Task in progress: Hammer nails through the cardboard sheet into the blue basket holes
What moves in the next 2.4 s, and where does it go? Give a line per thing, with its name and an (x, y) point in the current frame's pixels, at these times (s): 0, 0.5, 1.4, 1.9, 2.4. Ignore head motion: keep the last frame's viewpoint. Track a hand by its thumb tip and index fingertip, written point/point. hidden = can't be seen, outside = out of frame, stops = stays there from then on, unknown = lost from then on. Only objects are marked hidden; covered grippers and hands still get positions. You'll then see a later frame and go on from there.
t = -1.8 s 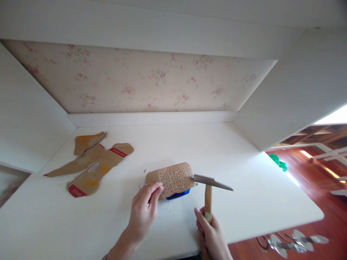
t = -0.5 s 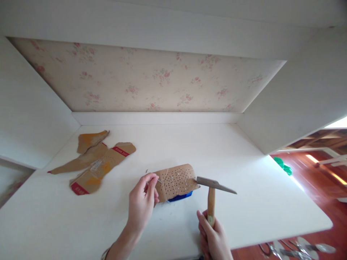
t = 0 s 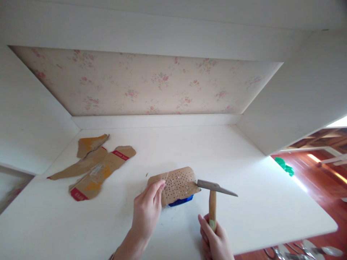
hammer with wooden handle: (213, 204) (212, 203) (212, 204) (218, 208) (191, 198)
left hand: (163, 187)/(165, 183) (162, 189)/(166, 183) (166, 183)/(169, 180) (166, 184)/(171, 182) (167, 187)/(173, 185)
right hand: (201, 214)/(204, 227) (201, 213)/(204, 228) (201, 214)/(204, 228) (208, 218)/(210, 233) (184, 212)/(189, 227)

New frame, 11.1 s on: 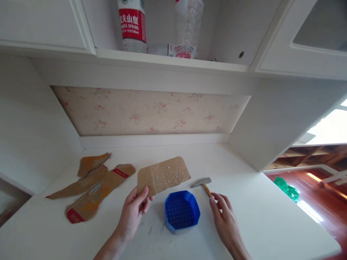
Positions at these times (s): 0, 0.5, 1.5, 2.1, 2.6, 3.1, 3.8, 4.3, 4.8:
perforated cardboard sheet: (163, 176) (160, 168) (162, 174) (159, 173) (159, 175) (154, 175) stops
blue plastic basket: (182, 212) (176, 219) (171, 206) stops
left hand: (149, 188)/(147, 196) (150, 175)/(149, 177) (151, 180)/(151, 182) (148, 180)/(151, 179) (146, 182)/(151, 178) (158, 181)/(160, 182) (157, 179)/(158, 176) (156, 179)/(156, 176) (155, 177)/(159, 176)
right hand: (212, 199)/(209, 195) (185, 201)/(182, 197) (176, 171)/(173, 171) (177, 171)/(170, 171) (177, 172)/(170, 170) (171, 175)/(167, 175) (172, 173)/(166, 171) (173, 172)/(165, 173) (172, 174)/(165, 174)

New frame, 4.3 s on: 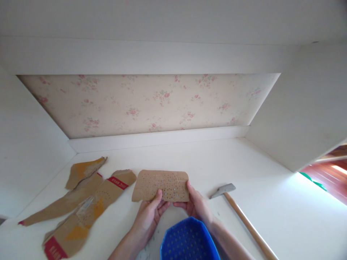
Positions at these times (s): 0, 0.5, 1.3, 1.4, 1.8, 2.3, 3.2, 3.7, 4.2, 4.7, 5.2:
right hand: (186, 182)/(174, 182) (185, 184)/(174, 184) (184, 185)/(173, 185) (186, 184)/(175, 184) (186, 185)/(174, 184) (185, 186)/(173, 187) (186, 188)/(171, 194) (186, 188)/(171, 194) (185, 189)/(170, 197) (186, 189)/(171, 193) (184, 189)/(173, 191)

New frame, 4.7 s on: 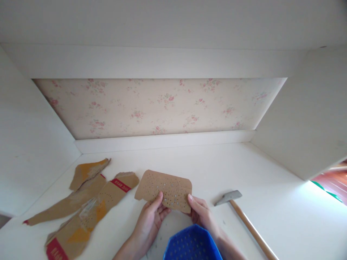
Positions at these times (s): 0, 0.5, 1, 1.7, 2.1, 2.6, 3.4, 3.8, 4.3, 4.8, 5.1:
perforated cardboard sheet: (165, 191) (164, 191) (162, 191) (154, 185) (155, 185) (158, 186) (165, 193) (165, 193) (165, 193) (168, 195) (168, 196)
left hand: (165, 194)/(167, 191) (165, 195)/(165, 192) (168, 197)/(173, 197) (159, 191)/(160, 193) (163, 194)/(160, 195) (167, 199)/(166, 198) (172, 202)/(171, 198) (173, 204)/(171, 199) (173, 201)/(172, 206) (176, 205)/(176, 209) (176, 206)/(176, 209)
right hand: (190, 194)/(175, 198) (188, 194)/(176, 196) (183, 201)/(176, 197) (187, 195)/(182, 202) (185, 195)/(179, 195) (185, 199)/(180, 197) (178, 207)/(176, 211) (180, 207)/(178, 216) (178, 207)/(174, 210) (183, 210)/(177, 212) (182, 210)/(176, 216)

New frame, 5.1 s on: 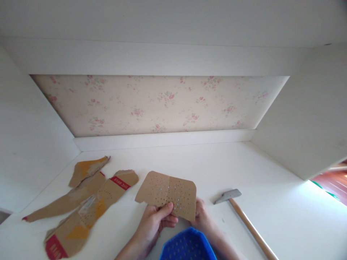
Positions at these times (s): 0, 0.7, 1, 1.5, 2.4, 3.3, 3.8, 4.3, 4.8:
perforated cardboard sheet: (168, 194) (164, 190) (164, 190) (165, 191) (155, 187) (160, 196) (157, 195) (160, 196) (159, 198)
left hand: (175, 204)/(176, 207) (173, 199)/(172, 204) (172, 199)/(172, 203) (173, 201)/(173, 206) (167, 194)/(166, 196) (169, 204)/(170, 205) (171, 199)/(173, 204) (170, 200)/(175, 210) (169, 201)/(172, 208)
right hand: (181, 208)/(175, 213) (179, 206)/(175, 212) (178, 206)/(172, 207) (175, 208)/(172, 211) (185, 197)/(182, 195) (176, 205)/(170, 203) (178, 202)/(174, 199) (179, 204)/(177, 209) (180, 206)/(178, 207)

